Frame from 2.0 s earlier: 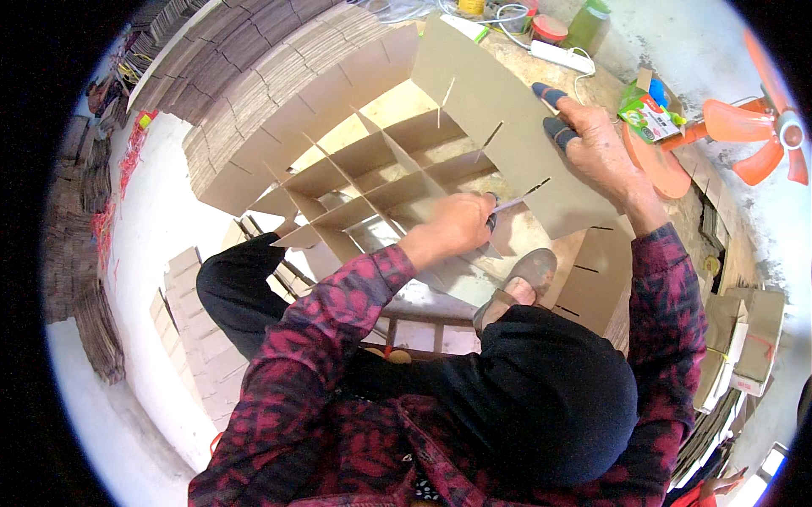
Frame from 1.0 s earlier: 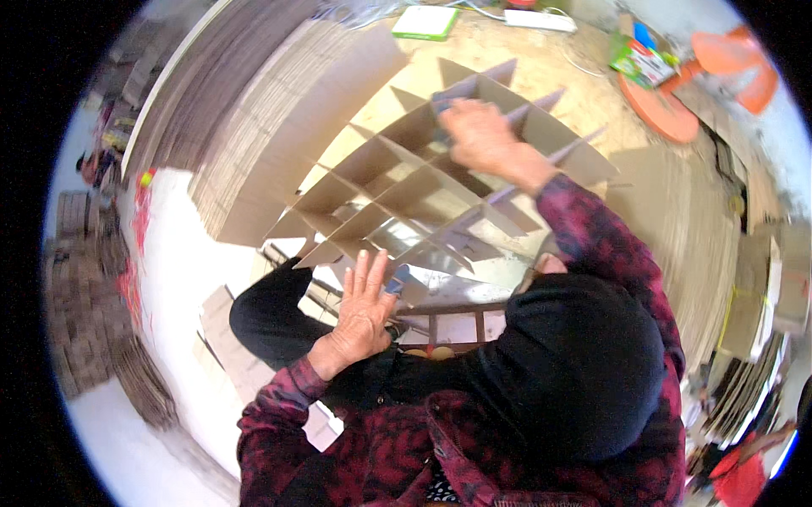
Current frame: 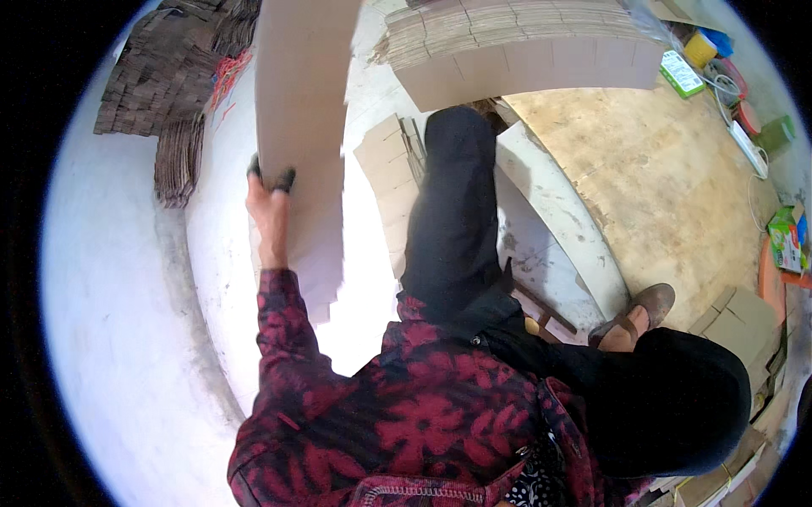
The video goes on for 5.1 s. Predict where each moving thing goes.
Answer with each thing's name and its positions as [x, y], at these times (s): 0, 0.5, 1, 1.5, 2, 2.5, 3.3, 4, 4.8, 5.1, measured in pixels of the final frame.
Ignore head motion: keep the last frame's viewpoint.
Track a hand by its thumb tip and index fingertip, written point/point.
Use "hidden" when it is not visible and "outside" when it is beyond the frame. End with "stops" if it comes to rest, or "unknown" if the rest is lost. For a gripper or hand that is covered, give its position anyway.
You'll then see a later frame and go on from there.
cardboard divider grid: [302, 139] [324, 132] stops
short slotted cardboard strip: hidden [792, 319] [735, 87] [718, 56] [751, 107] [712, 118] [704, 109] [734, 123] [702, 140] [717, 137]
long slotted cardboard strip: hidden [551, 61] [596, 60] [579, 75] [613, 119] [606, 158] [608, 163] [645, 177] [599, 188] [620, 192]
long slotted cardboard strip: hidden hidden hidden hidden [627, 52] [627, 52] [613, 58] [662, 111] [638, 115] [663, 125]
long slotted cardboard strip: hidden hidden hidden hidden hidden hidden hidden [587, 54] [588, 51] [605, 87]
left hand: [293, 168]/[270, 156] [439, 89]/[436, 76] [594, 40]/[600, 28] [618, 79]/[620, 75] [664, 134]/[671, 131] [671, 166]/[674, 160] [605, 75]/[608, 73] [679, 145]/[682, 142] [579, 36]/[576, 31] [610, 88]/[617, 90]
right hand: [657, 387]/[670, 384] [726, 397]/[730, 392] [729, 150]/[735, 147] [707, 128]/[730, 91] [719, 176]/[740, 139] [701, 201]/[714, 171] [704, 166]/[712, 132] [722, 201]/[724, 168] [695, 194]/[708, 157] [706, 198]/[717, 161]

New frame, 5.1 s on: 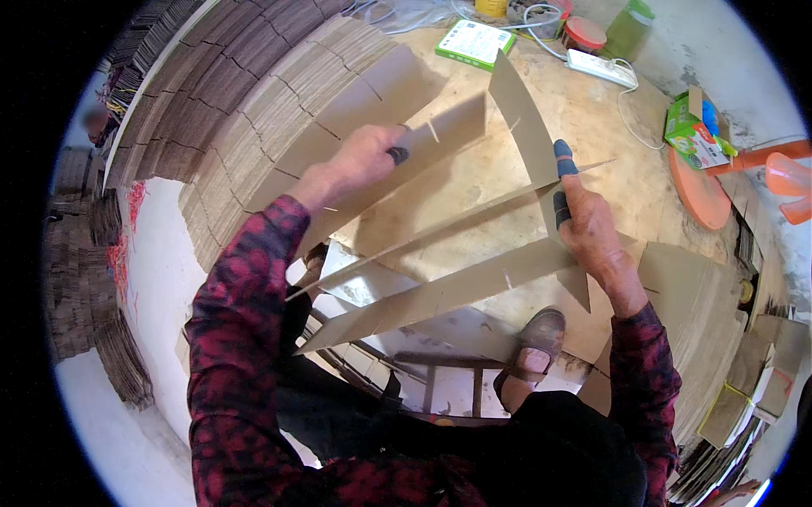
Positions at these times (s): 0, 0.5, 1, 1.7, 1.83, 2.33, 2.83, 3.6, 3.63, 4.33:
short slotted cardboard strip: [539, 165] [563, 160] [547, 196] [644, 171] stops
long slotted cardboard strip: [450, 292] [506, 301] [479, 309] [574, 329] [556, 336] [576, 361] [510, 369] [566, 373] stops
long slotted cardboard strip: [438, 232] [501, 257] [466, 274] [527, 236] stops
long slotted cardboard strip: [374, 177] [425, 183] [419, 178] [475, 168] [475, 168] [475, 168] [475, 168] [475, 168] [475, 168] [467, 163]
short slotted cardboard strip: hidden hidden hidden [645, 339] [640, 326] [698, 330] [513, 259] [465, 237] [463, 233] [433, 232]
left hand: [393, 153]/[403, 146] [471, 143]/[479, 136] [476, 215]/[489, 198] [429, 346]/[427, 313] [430, 335]/[432, 319] [447, 317]/[451, 314] [468, 311]/[464, 308] [444, 287]/[445, 262] [424, 262]/[421, 233] [378, 224]/[382, 219]
right hand: [568, 214]/[563, 158] [589, 234]/[578, 180] [557, 219]/[547, 193] [655, 344]/[679, 314] [639, 383]/[669, 359] [681, 375]/[713, 360] [578, 277]/[587, 227] [535, 299]/[531, 254] [536, 299]/[534, 254] [529, 320]/[520, 293]

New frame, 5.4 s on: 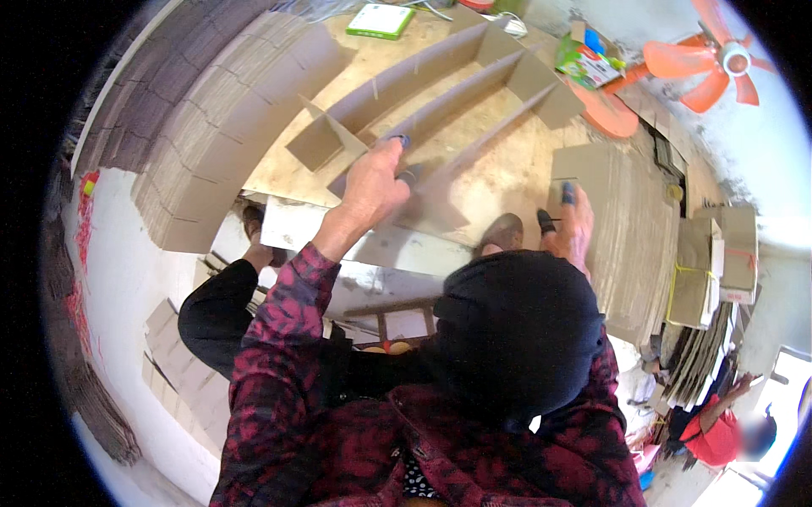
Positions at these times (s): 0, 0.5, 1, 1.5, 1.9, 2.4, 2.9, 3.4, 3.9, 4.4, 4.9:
short slotted cardboard strip: [520, 70] [496, 98] [477, 83] [477, 83] [477, 83] [477, 83] [504, 109] [526, 119] [501, 123] [490, 113] [477, 103]
long slotted cardboard strip: [476, 152] [443, 195] [399, 218] [386, 222] [400, 224] [398, 226] [480, 189] [496, 203] [468, 210] [445, 216] [430, 218]
long slotted cardboard strip: [438, 112] [388, 153] [350, 190] [350, 190] [350, 190] [350, 190] [396, 166] [420, 159] [399, 166] [381, 179] [374, 185]
long slotted cardboard strip: [393, 86] [354, 131] [295, 167] [295, 167] [295, 167] [295, 167] [360, 144] [396, 131] [370, 136] [340, 152] [332, 154]
short slotted cardboard strip: [374, 165] [311, 206] [296, 209] [296, 209] [296, 209] [296, 209] [304, 211] [324, 214] [294, 235] stops
short slotted cardboard strip: [577, 203] [635, 187] [390, 129] [360, 139] [359, 141] [350, 167] [365, 178] [383, 183] [344, 198] [342, 196] [336, 190]
short slotted cardboard strip: hidden hidden hidden hidden hidden hidden hidden [577, 222] [639, 200] [470, 122] [421, 125]
left hand: [395, 167]/[389, 150] [362, 235]/[362, 227] [374, 235]/[373, 229] [379, 238]/[377, 225] [386, 241]/[384, 231] [385, 243]/[381, 231] [383, 235]/[378, 226] [380, 230]/[379, 218] [394, 221]/[392, 214] [398, 225]/[397, 219] [401, 229]/[403, 222]
right hand: [545, 215]/[559, 188] [632, 233]/[638, 232] [461, 125]/[448, 88] [429, 140]/[396, 120] [424, 142]/[409, 130] [399, 183]/[386, 175] [409, 197]/[395, 187] [566, 253]/[579, 224] [618, 259]/[628, 254] [535, 156]/[537, 114] [494, 145]/[479, 113]

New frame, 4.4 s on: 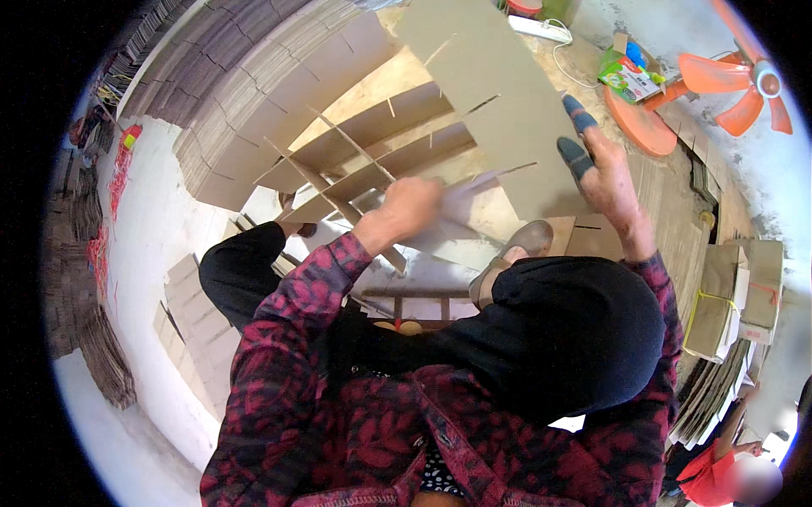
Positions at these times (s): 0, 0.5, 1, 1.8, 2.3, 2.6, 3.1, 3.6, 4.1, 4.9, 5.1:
short slotted cardboard strip: [528, 103] [516, 91] [502, 79] [502, 79] [538, 120] [543, 130] [544, 128] hidden hidden [503, 93] [537, 115]
long slotted cardboard strip: [469, 188] [463, 194] [467, 195] [462, 201] [473, 198] [485, 188] [480, 196] [502, 184] [500, 186] [485, 185] [457, 201]
long slotted cardboard strip: [419, 155] [411, 159] [411, 159] [411, 159] [445, 148] [451, 146] [457, 146] [424, 154] stops
long slotted cardboard strip: [381, 120] [373, 121] [373, 121] [373, 121] [415, 104] [430, 106] [428, 107] [396, 113] [380, 121] [380, 121] [392, 113]
short slotted cardboard strip: [507, 108] [457, 104] [453, 100] [435, 132] [431, 152] [434, 155] [438, 150] [426, 140] [424, 137] [424, 137] [435, 134]
short slotted cardboard strip: hidden hidden hidden hidden [614, 224] [613, 234] [664, 204] [536, 102] [507, 100] [480, 117] [484, 120]
left hand: [431, 204]/[431, 198] [433, 208]/[436, 201] [436, 213]/[438, 206] [438, 211]/[438, 203] [410, 220]/[413, 208] [406, 216]/[412, 206] [423, 191]/[429, 179] [476, 193]/[476, 186] [480, 197]/[480, 189] [455, 209]/[472, 192] [356, 278]/[388, 239]
right hand: [568, 147]/[572, 106] [529, 133]/[516, 100] [521, 133]/[503, 103] [471, 167]/[458, 153] [559, 214]/[568, 178] [619, 271]/[636, 253] [665, 245]/[680, 232] [591, 131]/[589, 93] [560, 118]/[544, 88] [517, 132]/[508, 116] [477, 112]/[474, 99]

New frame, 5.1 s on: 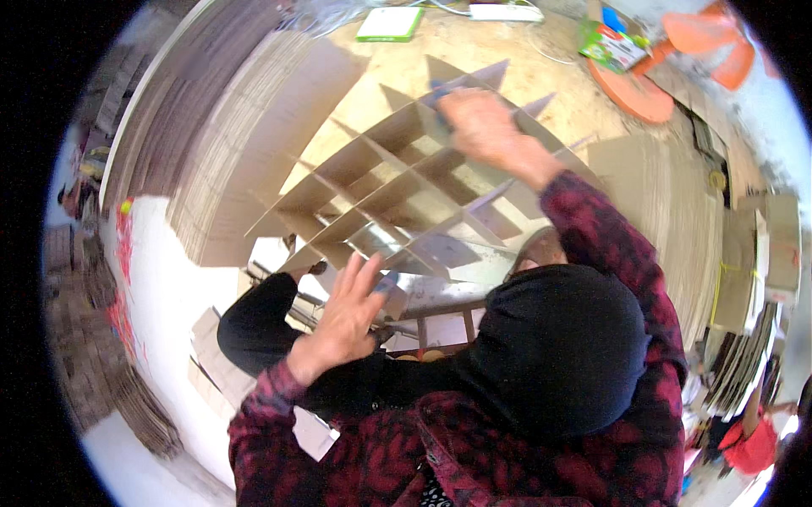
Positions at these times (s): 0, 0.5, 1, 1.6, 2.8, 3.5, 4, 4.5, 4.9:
cardboard divider grid: hidden [486, 231] [182, 267] [230, 417] hidden [191, 302] stops
short slotted cardboard strip: hidden [618, 217] [668, 186] [705, 161] [345, 36] [383, 30] [401, 68] [410, 76] [396, 47]
long slotted cardboard strip: hidden [275, 152] [275, 152] [275, 152] [308, 150] [354, 187] [384, 203] [389, 211] [400, 174]
long slotted cardboard strip: hidden hidden hidden hidden hidden [272, 126] [273, 125] [274, 129] [335, 133]
left hand: [367, 327]/[388, 284] [384, 250]/[394, 235] [181, 277]/[170, 275] [261, 374]/[252, 373] [308, 105]/[308, 102] [397, 110]/[398, 100] [302, 96]/[291, 77] [299, 107]/[299, 100] [353, 131]/[356, 122]
right hand: [450, 129]/[443, 114] [578, 247]/[585, 220] [627, 253]/[634, 245] [671, 236]/[667, 231] [387, 60]/[375, 9] [444, 99]/[428, 50] [446, 88]/[439, 59] [445, 93]/[433, 65] [453, 84]/[422, 47]

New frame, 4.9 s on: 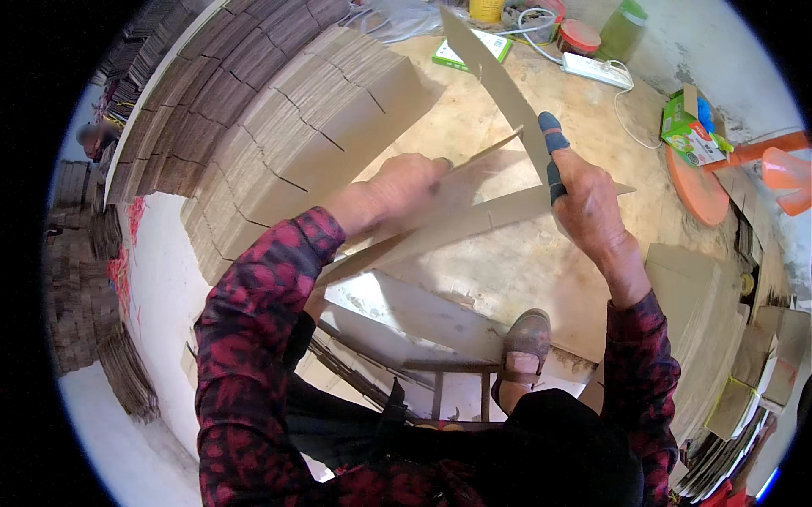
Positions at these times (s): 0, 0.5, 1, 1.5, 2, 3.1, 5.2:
short slotted cardboard strip: [514, 108] [555, 139] [536, 190] [519, 170] [546, 166] [597, 141] [679, 229]
long slotted cardboard strip: [457, 226] [486, 257] [446, 285] [439, 292] [472, 304] [535, 253] [505, 260]
long slotted cardboard strip: [412, 193] [439, 215] [439, 238] [419, 250] [457, 264] [507, 218] [460, 250]
long slotted cardboard strip: [330, 165] [330, 165] [330, 165] [337, 177] [392, 188] [407, 159] [401, 235]
short slotted cardboard strip: hidden hidden hidden hidden hidden [625, 369] [510, 227]
left hand: [429, 188]/[434, 177] [509, 184]/[515, 174] [398, 130]/[390, 106] [358, 147]/[354, 143] [424, 167]/[432, 161] [435, 347]/[451, 310] [469, 315]/[473, 308]
right hand: [568, 182]/[550, 125] [601, 229]/[589, 181] [563, 224]/[557, 186] [553, 211]/[546, 150] [577, 222]/[572, 159] [616, 153]/[608, 136] [570, 260]/[576, 201]

